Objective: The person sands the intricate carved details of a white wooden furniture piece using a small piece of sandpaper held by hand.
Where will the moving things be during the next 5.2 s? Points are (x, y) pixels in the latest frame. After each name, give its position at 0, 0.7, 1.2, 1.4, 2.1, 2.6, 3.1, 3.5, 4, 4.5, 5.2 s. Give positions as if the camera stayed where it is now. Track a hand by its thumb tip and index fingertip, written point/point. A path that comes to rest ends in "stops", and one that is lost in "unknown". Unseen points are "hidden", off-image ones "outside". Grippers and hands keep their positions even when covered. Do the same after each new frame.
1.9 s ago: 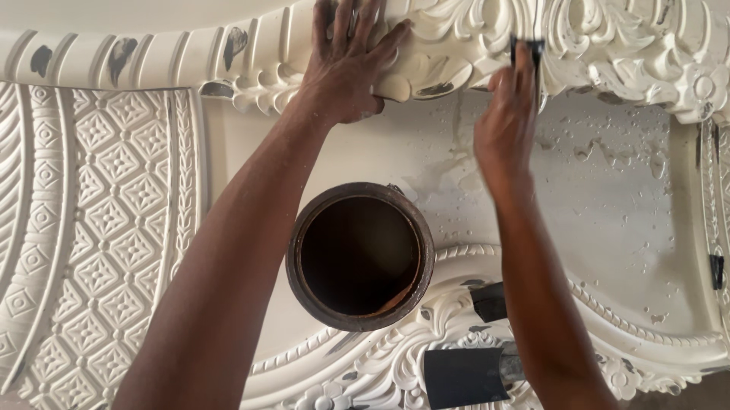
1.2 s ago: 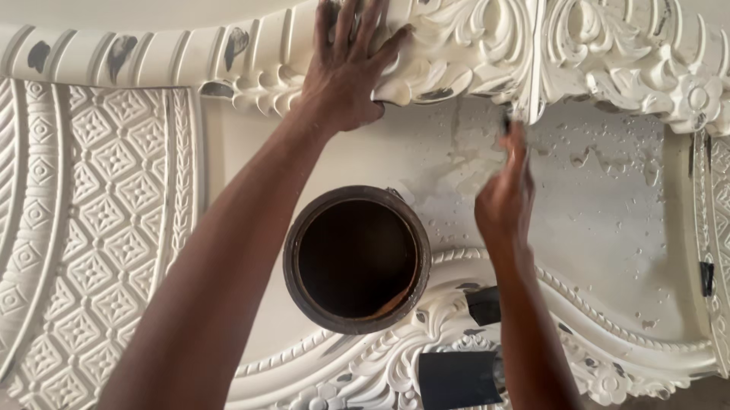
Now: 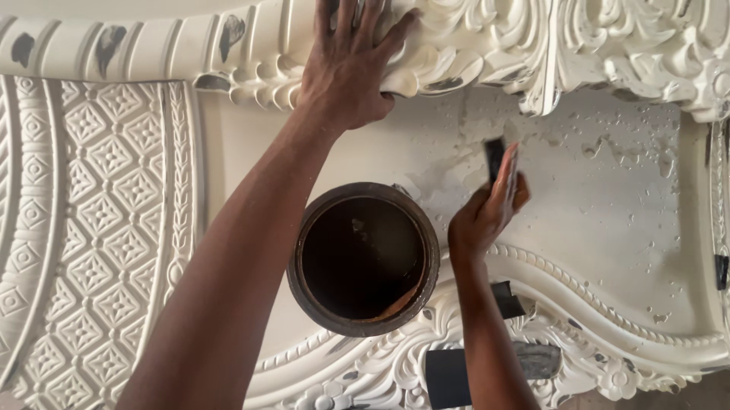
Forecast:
small folded black sandpaper: (494, 157) (543, 109) (550, 115) (527, 105) (558, 138) (524, 101) (497, 110) (501, 111) (512, 114) (515, 117) (516, 102)
left hand: (384, 97)/(416, 11) (383, 103)/(411, 19) (383, 104)/(409, 16) (385, 101)/(402, 18) (382, 100)/(402, 19) (380, 103)/(394, 37) (382, 102)/(405, 17) (380, 102)/(400, 18) (381, 98)/(402, 16) (382, 98)/(401, 16) (376, 105)/(401, 25)
right hand: (490, 189)/(514, 151) (578, 140)/(525, 118) (583, 144)/(534, 119) (554, 140)/(518, 113) (575, 161)/(530, 145) (552, 127)/(503, 108) (530, 139)/(490, 119) (557, 109)/(507, 105) (539, 116)/(515, 106) (541, 117)/(524, 106) (550, 115)/(512, 109)

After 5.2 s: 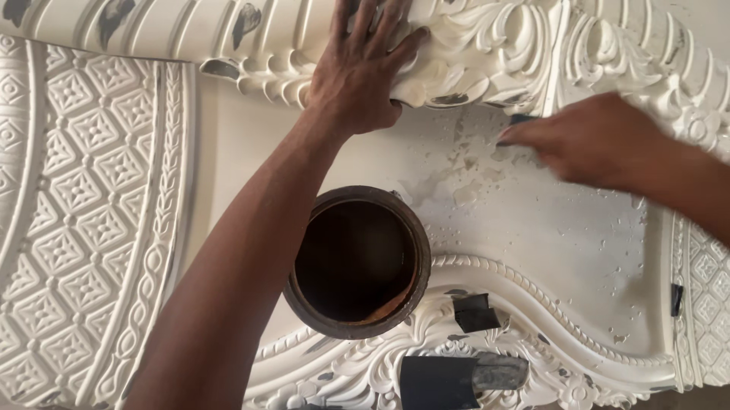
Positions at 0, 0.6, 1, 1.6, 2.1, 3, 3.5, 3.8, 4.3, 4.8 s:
small folded black sandpaper: (521, 122) (563, 98) (571, 65) outside outside outside outside outside outside outside
white carved hinged wooden lid: (249, 25) (249, 25) outside outside outside outside outside outside outside outside
left hand: (388, 108)/(423, 33) (402, 64)/(446, 28) outside outside outside outside outside outside outside outside
right hand: (552, 138)/(517, 129) (580, 124)/(566, 91) (544, 117)/(566, 70) outside outside outside unknown

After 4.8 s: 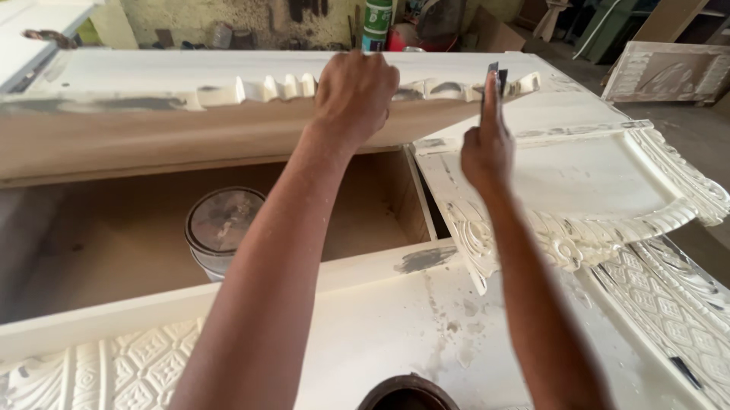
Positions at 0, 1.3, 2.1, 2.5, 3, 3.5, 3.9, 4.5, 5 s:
small folded black sandpaper: (498, 80) (482, 88) (479, 99) (483, 90) hidden hidden hidden hidden (490, 131)
left hand: (375, 100)/(366, 92) (379, 106)/(374, 103) (381, 93)/(379, 92) (383, 95)/(376, 95) (378, 95)/(370, 88) (384, 114)/(378, 99) (390, 88)/(388, 88) (388, 104)/(388, 100) (382, 101)/(382, 103)
right hand: (480, 126)/(498, 70) (480, 107)/(496, 48) (487, 147)/(496, 88) (490, 134)/(502, 69) (504, 282)/(487, 228) (452, 370)/(445, 321) (422, 405)/(415, 360) (426, 382)/(415, 347) (516, 144)/(503, 118)

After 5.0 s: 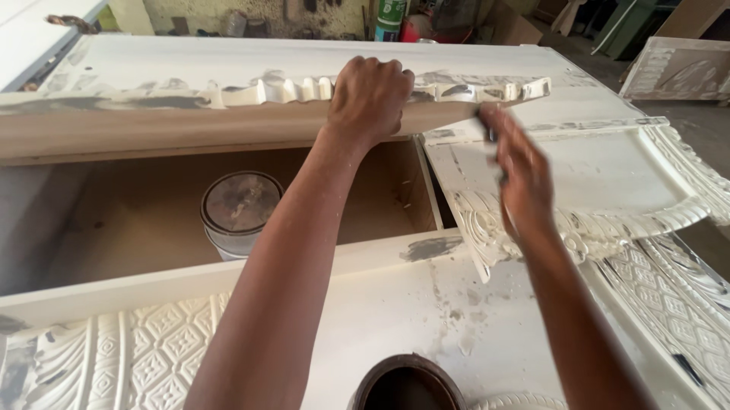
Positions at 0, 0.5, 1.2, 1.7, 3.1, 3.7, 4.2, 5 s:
small folded black sandpaper: (485, 123) (474, 88) (469, 91) (440, 97) (460, 82) (459, 95) (438, 94) (449, 97)
left hand: (386, 94)/(387, 96) (388, 100)/(391, 99) (388, 101)/(396, 89) (389, 97)/(391, 90) (388, 101)/(387, 103) (385, 112)/(387, 104) stops
right hand: (508, 135)/(498, 111) (471, 112)/(482, 78) (460, 123)/(475, 78) (463, 133)/(465, 77) (459, 118)/(467, 64) (455, 131)/(471, 81) (456, 125)/(455, 67) (448, 139)/(469, 83)

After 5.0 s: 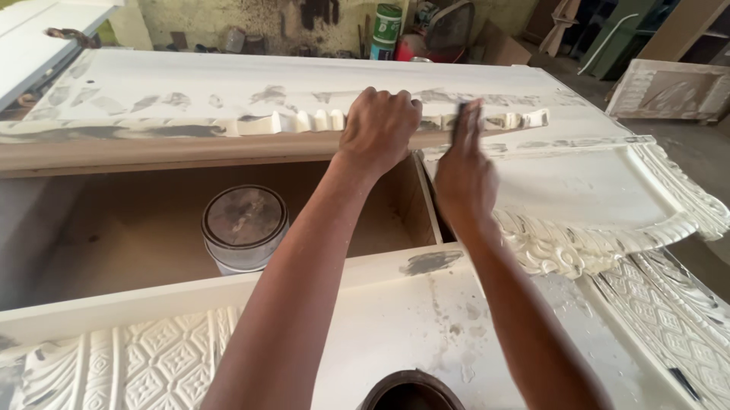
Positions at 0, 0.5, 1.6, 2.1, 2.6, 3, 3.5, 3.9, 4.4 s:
small folded black sandpaper: (460, 118) (465, 112) (463, 115) (455, 106) (452, 118) (454, 129) (442, 107) (431, 122) (458, 129)
left hand: (397, 133)/(397, 122) (397, 127)/(399, 120) (395, 130)/(394, 120) (399, 126)/(402, 122) (401, 121)/(404, 117) (400, 120)/(398, 119) (397, 129)/(403, 100) (401, 119)/(401, 103) (399, 117)/(405, 105)
right hand: (458, 159)/(480, 105) (465, 142)/(484, 92) (477, 163)/(484, 102) (459, 159)/(471, 96) (475, 166)/(468, 104) (487, 169)/(469, 114) (440, 130)/(456, 95) (437, 145)/(439, 116) (459, 153)/(458, 119)

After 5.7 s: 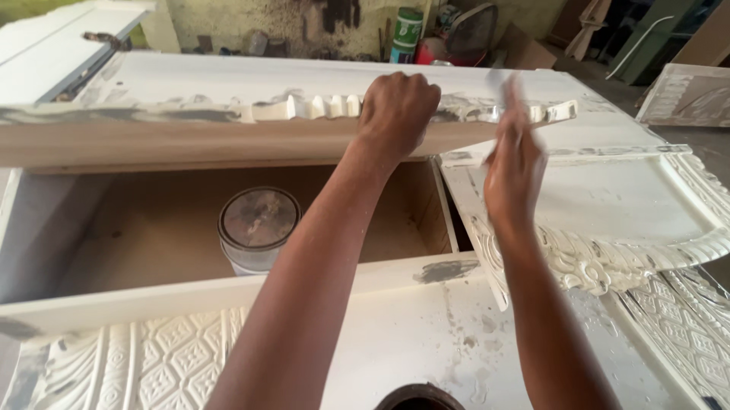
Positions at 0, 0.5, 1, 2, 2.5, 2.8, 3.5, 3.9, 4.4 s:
small folded black sandpaper: (498, 89) (547, 58) outside (429, 88) (434, 60) (433, 70) (432, 77) (431, 87) (435, 92)
white carved hinged wooden lid: (279, 137) (279, 132) (250, 114) (245, 106) (245, 109) (241, 107) stops
left hand: (409, 114)/(414, 109) (408, 111)/(411, 110) (381, 89)/(388, 72) (325, 85)/(327, 65) (327, 73)/(333, 55) (328, 78)/(335, 42) (316, 64)/(317, 40) (324, 76)/(323, 45) (317, 73)/(323, 44)
right hand: (501, 123)/(496, 94) (531, 93)/(553, 57) (490, 19)/outside (401, 139)/(451, 59) (419, 77)/(448, 23) (434, 105)/(448, 57) (419, 118)/(439, 53) (447, 118)/(449, 54) (453, 123)/(451, 52)

